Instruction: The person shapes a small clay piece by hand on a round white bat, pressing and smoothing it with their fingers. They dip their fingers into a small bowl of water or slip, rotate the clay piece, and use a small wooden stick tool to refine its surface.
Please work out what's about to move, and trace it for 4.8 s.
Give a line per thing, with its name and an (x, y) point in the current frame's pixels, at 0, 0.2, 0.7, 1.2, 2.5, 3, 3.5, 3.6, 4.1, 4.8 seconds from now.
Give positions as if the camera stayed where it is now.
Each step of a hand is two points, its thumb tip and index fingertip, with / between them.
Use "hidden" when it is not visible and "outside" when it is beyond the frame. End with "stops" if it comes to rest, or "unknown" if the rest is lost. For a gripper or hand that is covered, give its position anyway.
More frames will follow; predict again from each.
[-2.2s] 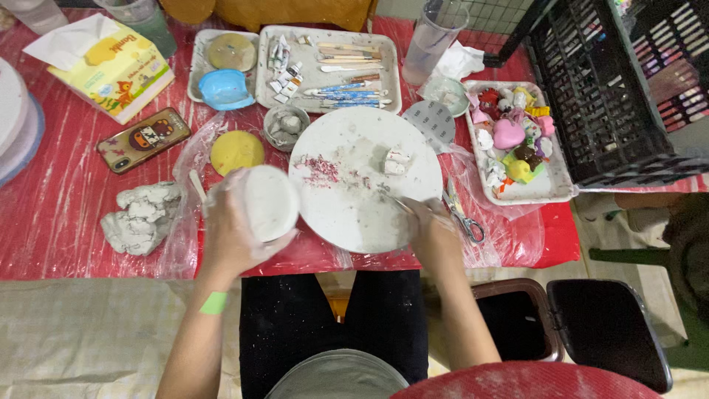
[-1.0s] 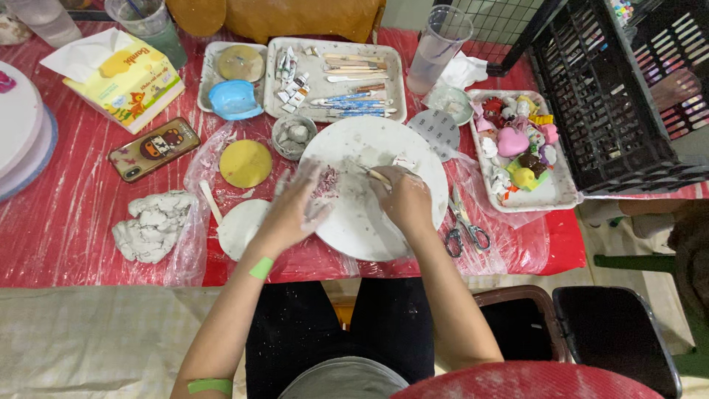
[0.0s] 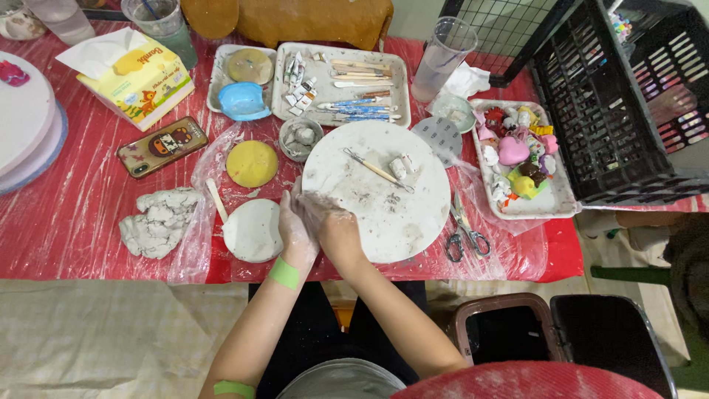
left hand: (282, 188)/(304, 169) (273, 197)/(297, 176) (428, 205)/(452, 193) (521, 334)/(533, 323) (327, 168)/(341, 146) (320, 195)/(332, 175) (333, 208)/(345, 196) (323, 195)/(335, 180) (338, 225)/(337, 222) (338, 198)/(342, 176)
right hand: (310, 215)/(303, 199) (296, 222)/(287, 209) (435, 242)/(429, 224) (537, 354)/(536, 354) (398, 174)/(405, 169) (408, 188)/(409, 177) (367, 212)/(358, 196) (377, 208)/(370, 195) (359, 213)/(357, 201) (345, 203)/(347, 178)

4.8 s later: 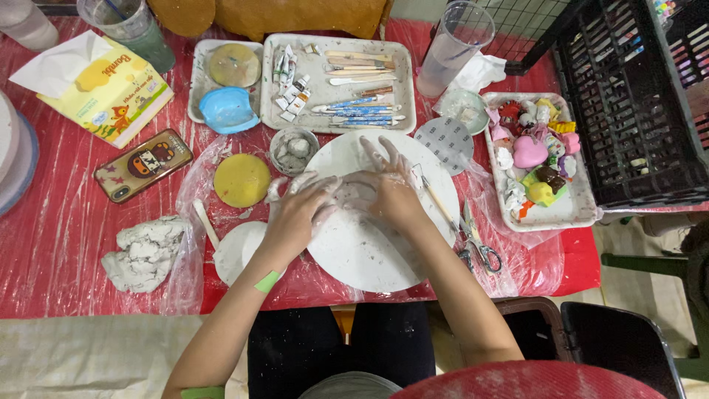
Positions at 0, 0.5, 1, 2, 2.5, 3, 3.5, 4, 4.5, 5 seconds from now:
wooden-handled wire loop tool: (436, 202) (436, 202) (436, 202) (436, 202) (445, 211) (436, 228) (442, 266) (398, 284) (400, 284) (419, 292)
small oblong white clay piece: (396, 187) (396, 187) (396, 187) (396, 187) (396, 187) (393, 182) (360, 216) (355, 229) (358, 231) (365, 229)
left hand: (338, 206)/(342, 182) (325, 205)/(322, 201) (332, 205)/(324, 200) (459, 320)/(472, 315) (327, 228)/(331, 218) (385, 187)/(388, 161) (345, 199)/(364, 193) (343, 218)/(355, 204) (352, 224)/(361, 210) (362, 228)/(365, 209)
right hand: (346, 209)/(347, 181) (344, 192)/(348, 183) (450, 206)/(456, 202) (516, 301)/(524, 280) (401, 175)/(407, 157) (395, 186)/(400, 164) (407, 227)/(414, 199) (376, 250)/(369, 239) (374, 240)/(368, 235) (385, 251)/(378, 243)

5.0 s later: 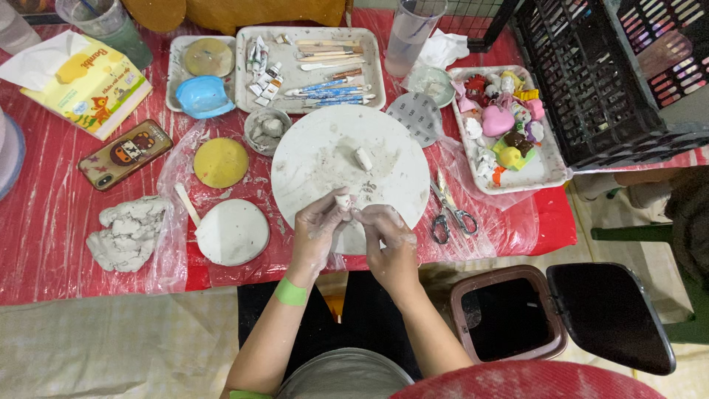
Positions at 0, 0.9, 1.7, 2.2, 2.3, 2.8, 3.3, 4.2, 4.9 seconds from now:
small round white clay dish: (233, 232) (233, 232) (233, 232) (233, 232) (233, 232) (233, 232) (233, 232) (241, 229) (300, 203)
wooden-handled wire loop tool: (374, 222) (369, 213) (373, 217) (369, 210) (369, 207) (365, 216) (421, 205) (415, 193) (380, 204)
small oblong white clay piece: (343, 202) (334, 202) (327, 191) (334, 191) (336, 192) (334, 186) (303, 165) (335, 162) (335, 162)
left hand: (343, 206)/(347, 189) (331, 200)/(336, 184) (323, 198)/(323, 178) (336, 197)/(331, 175) (339, 197)/(334, 175) (335, 193)/(328, 172) (312, 172)/(303, 150) (274, 255)/(222, 209) (314, 232)/(276, 189)
right hand: (365, 224)/(357, 215) (363, 213)/(355, 206) (365, 216)/(359, 208) (360, 211)/(355, 204) (364, 211)/(358, 199) (355, 213)/(355, 214) (405, 194)/(406, 190) (408, 191)/(413, 181) (359, 215)/(375, 192)

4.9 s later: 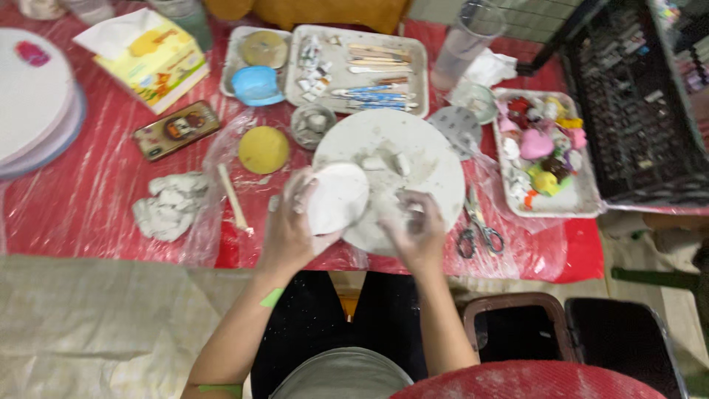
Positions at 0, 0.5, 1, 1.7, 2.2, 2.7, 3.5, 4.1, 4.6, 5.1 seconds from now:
small round white clay dish: (336, 198) (386, 194) (384, 200) (287, 180) (271, 190) (275, 207) (283, 212) stops
wooden-handled wire loop tool: (412, 211) (429, 208) (428, 205) (454, 215) (428, 186) (422, 188) (363, 121) (365, 136) (363, 138) (365, 128)
left hand: (340, 230)/(313, 182) (378, 231)/(371, 174) (386, 239)/(391, 205) (260, 179)/(250, 167) (267, 199)/(256, 189) (284, 228)/(291, 209) (306, 149)/(305, 142) (313, 169)/(308, 147) (317, 159)/(300, 116) (313, 144)/(304, 141)
right hand: (384, 219)/(404, 199) (403, 198)/(409, 180) (404, 191)/(405, 182) (431, 208)/(443, 203) (400, 189)/(419, 172) (399, 181)/(409, 174) (335, 120)/(338, 114) (325, 146)/(327, 127) (334, 147)/(332, 128) (332, 136)/(337, 129)

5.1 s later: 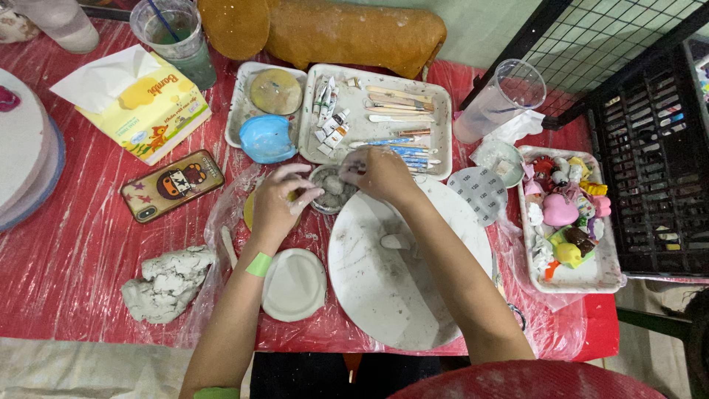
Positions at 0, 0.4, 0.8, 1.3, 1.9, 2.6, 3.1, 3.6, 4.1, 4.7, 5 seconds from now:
wooden-handled wire loop tool: (378, 172) (371, 177) (362, 182) (355, 180) (355, 181) (355, 181) (362, 182) (366, 186) (381, 167) (404, 192) (443, 210)
small clear cup of wet grey clay: (330, 188) (329, 189) (327, 190) (326, 192) (326, 193) (327, 192) (328, 194) (326, 195) (330, 194) (312, 183) (345, 195)
small wet grey clay lump: hidden hidden hidden hidden hidden hidden hidden (330, 190) (354, 176) (361, 171) (400, 184)
left hand: (322, 189)/(312, 184) (321, 192)/(313, 188) (313, 182)/(315, 171) (315, 182)/(312, 160) (316, 181)/(309, 163) (318, 183)/(312, 162) (317, 184)/(311, 162) (316, 182)/(311, 162) (331, 213)/(325, 164) (335, 198)/(293, 137) (354, 217)/(324, 146)
right hand: (342, 179)/(347, 170) (336, 188)/(341, 173) (342, 184)/(342, 179) (344, 184)/(336, 169) (341, 183)/(339, 181) (345, 188)/(346, 145) (349, 181)/(340, 153) (341, 193)/(344, 146) (359, 182)/(357, 163) (375, 170)/(365, 157) (412, 194)/(408, 172)

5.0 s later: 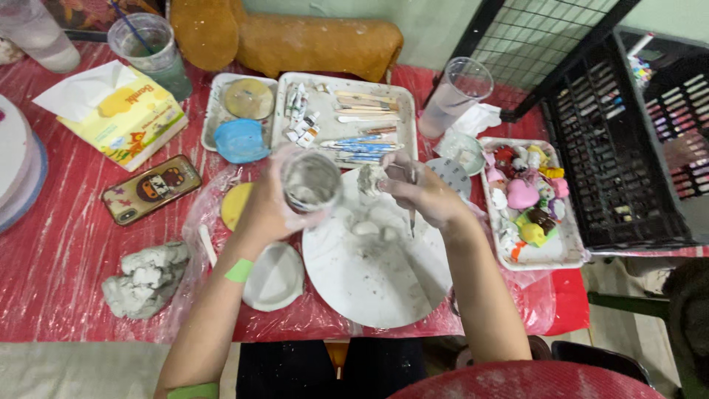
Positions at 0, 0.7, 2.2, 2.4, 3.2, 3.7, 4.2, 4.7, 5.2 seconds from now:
wooden-handled wire loop tool: (412, 199) (427, 200) (425, 198) (427, 201) (424, 196) (418, 192) (434, 167) hidden hidden
small clear cup of wet grey clay: (310, 183) (394, 198) (389, 200) (392, 199) (390, 201) (390, 202) (389, 201) (386, 208) (384, 210)
small wet grey clay lump: (371, 178) (398, 194) (393, 195) (399, 196) (395, 196) (390, 196) (392, 195) hidden hidden
left hand: (329, 212)/(295, 145) (400, 228)/(388, 164) (399, 227)/(383, 170) (400, 227)/(381, 168) (398, 230)/(379, 173) (399, 233)/(380, 177) (397, 230)/(365, 171) (394, 234)/(368, 174) (397, 238)/(370, 179)
right hand: (382, 186)/(378, 167) (406, 204)/(411, 187) (395, 203)/(402, 180) (405, 203)/(410, 180) (412, 198)/(398, 182) (407, 194)/(399, 193) (409, 160)/(413, 153) (401, 153)/(401, 183) (403, 156)/(387, 185)

